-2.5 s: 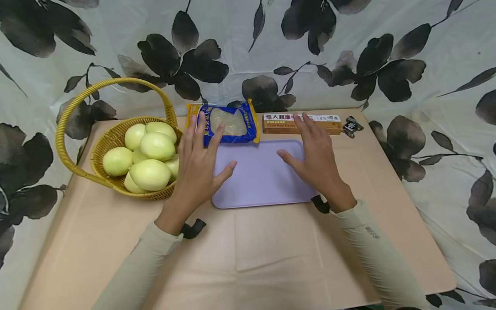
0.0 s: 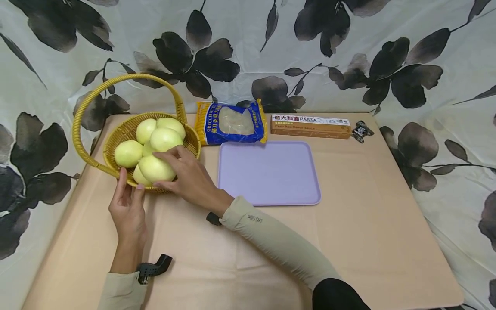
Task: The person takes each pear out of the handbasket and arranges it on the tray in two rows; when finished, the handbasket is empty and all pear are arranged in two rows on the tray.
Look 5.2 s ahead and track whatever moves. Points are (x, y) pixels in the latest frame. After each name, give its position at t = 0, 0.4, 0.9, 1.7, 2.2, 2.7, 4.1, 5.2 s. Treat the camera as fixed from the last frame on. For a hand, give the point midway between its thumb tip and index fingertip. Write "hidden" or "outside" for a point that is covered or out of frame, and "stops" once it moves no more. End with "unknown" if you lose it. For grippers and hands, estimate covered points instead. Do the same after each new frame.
pale yellow-green pear: (157, 169) (166, 167) (206, 154) (230, 149) stops
right hand: (150, 170) (160, 169) (203, 154) (226, 147) (227, 146) (227, 150) (201, 145) (167, 139)

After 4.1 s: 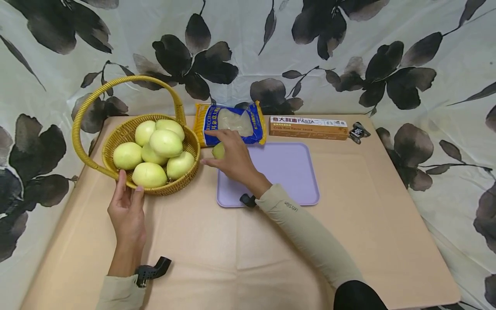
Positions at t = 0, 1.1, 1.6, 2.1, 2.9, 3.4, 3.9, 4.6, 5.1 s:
pale yellow-green pear: (166, 143) (172, 142) (209, 139) (249, 146) (254, 151) stops
right hand: (200, 146) (167, 140) (208, 139) (247, 145) (251, 150) (247, 146) (210, 147) (173, 157) (166, 162)

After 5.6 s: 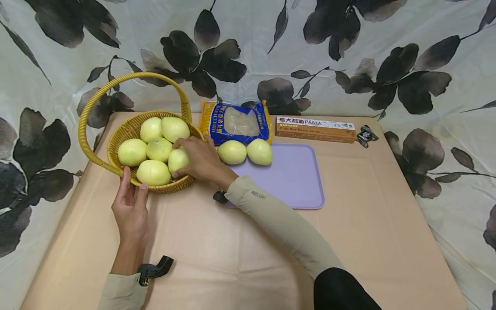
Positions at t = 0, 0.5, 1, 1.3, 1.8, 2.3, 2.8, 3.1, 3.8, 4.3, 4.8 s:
pale yellow-green pear: (180, 161) (185, 153) (215, 152) (239, 148) (272, 146) (283, 149) stops
right hand: (170, 161) (174, 153) (206, 152) (232, 149) (268, 146) (279, 149) (277, 150) (280, 149) (247, 136) (191, 146) (153, 162)

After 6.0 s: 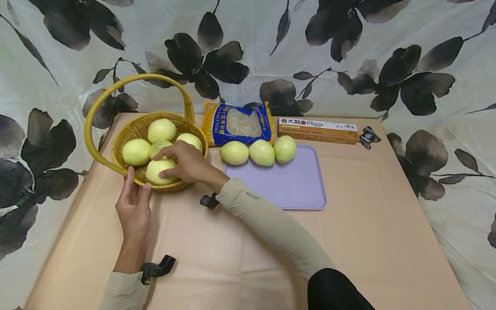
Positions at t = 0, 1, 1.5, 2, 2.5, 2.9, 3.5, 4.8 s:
pale yellow-green pear: (162, 171) (213, 148) (264, 141) (305, 137) (309, 148) stops
right hand: (153, 168) (211, 141) (268, 135) (311, 132) (315, 141) (313, 144) (307, 133) (188, 150)

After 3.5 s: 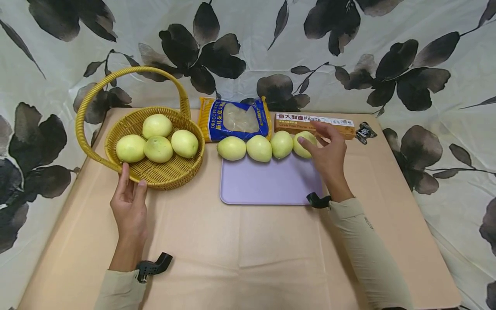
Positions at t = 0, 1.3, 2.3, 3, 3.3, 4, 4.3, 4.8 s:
pale yellow-green pear: (184, 143) (184, 143) (182, 147) (187, 147) (209, 157) (234, 171) stops
right hand: (305, 129) (185, 146) (172, 148) (180, 144) (203, 155) (229, 171) stops

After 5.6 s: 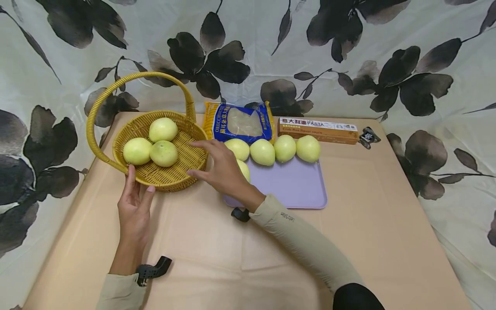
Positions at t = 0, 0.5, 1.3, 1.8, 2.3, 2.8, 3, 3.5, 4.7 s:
pale yellow-green pear: (164, 153) (164, 153) (163, 156) (165, 154) (206, 158) (252, 162) (260, 165) (261, 173) (261, 173)
right hand: (186, 158) (163, 152) (154, 155) (156, 151) (199, 158) (247, 161) (256, 162) (256, 171) (179, 155)

